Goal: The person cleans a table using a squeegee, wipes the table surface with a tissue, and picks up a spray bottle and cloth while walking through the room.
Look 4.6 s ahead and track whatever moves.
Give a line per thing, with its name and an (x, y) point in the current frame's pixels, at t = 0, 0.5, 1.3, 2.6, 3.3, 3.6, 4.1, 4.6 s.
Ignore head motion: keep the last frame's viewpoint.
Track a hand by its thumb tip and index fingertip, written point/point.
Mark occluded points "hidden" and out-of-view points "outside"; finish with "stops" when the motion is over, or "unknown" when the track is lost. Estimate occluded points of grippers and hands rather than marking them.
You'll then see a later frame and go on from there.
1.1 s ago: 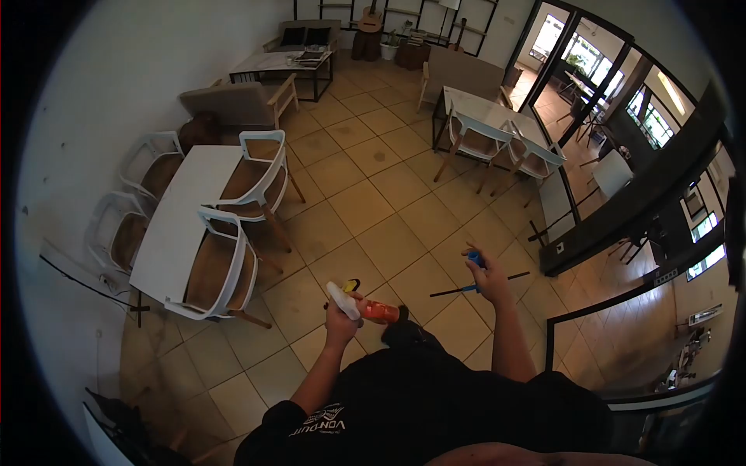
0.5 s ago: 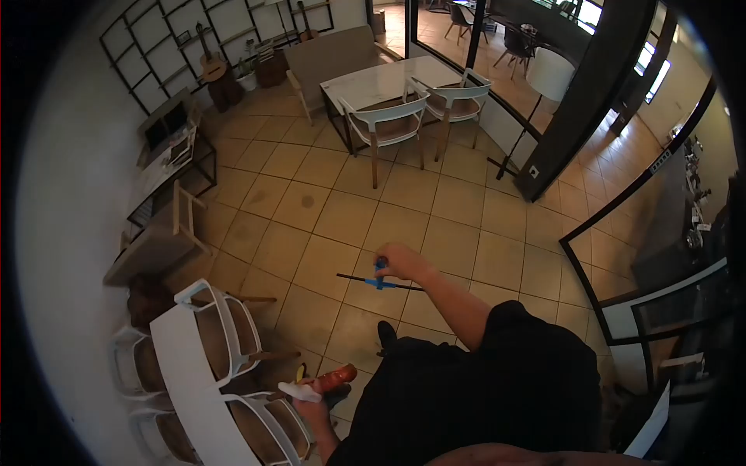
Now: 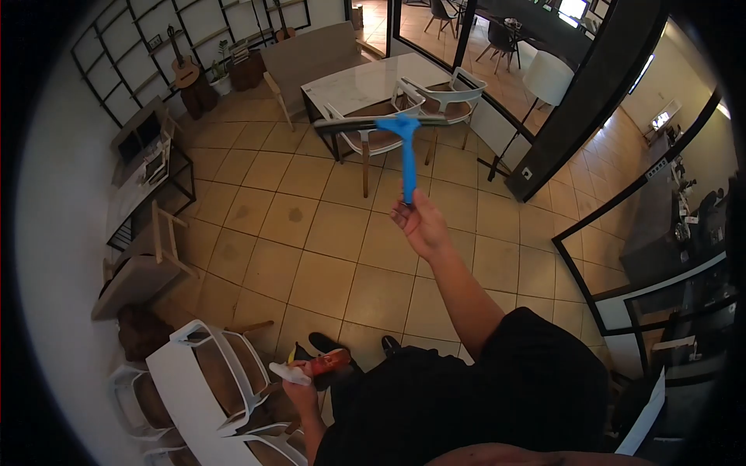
orange spray bottle with white tissue: (310, 366) (250, 279) (217, 236) (277, 100) (290, 99) (298, 97) (296, 115) (303, 151)
blue squeegee with black blade: (406, 140) (389, 150) (255, 134) (329, 97) (313, 155) (287, 218) (324, 271) hidden
left hand: (307, 366)/(304, 365) (250, 279)/(248, 278) (216, 234)/(214, 234) (275, 103)/(274, 101) (287, 104)/(289, 102) (295, 102)/(297, 99) (289, 122)/(294, 120) (293, 156)/(300, 155)
right hand: (416, 194)/(403, 186) (345, 163)/(354, 152) (279, 120)/(283, 116) (311, 97)/(315, 98) (312, 148)/(312, 159) (300, 198)/(297, 213) (313, 233)/(313, 249) (293, 266)/(298, 276)

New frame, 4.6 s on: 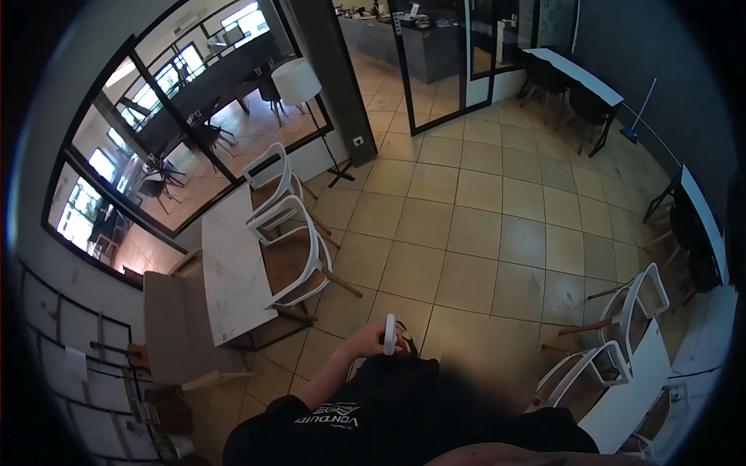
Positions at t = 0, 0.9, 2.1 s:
orange spray bottle with white tissue: (394, 337) (462, 177) (409, 201)
left hand: (399, 350)/(398, 342) (464, 187)/(465, 182) (416, 194)/(413, 196)
right hand: (479, 374)/(484, 372) (523, 276)/(523, 287) (435, 95)/(436, 100)

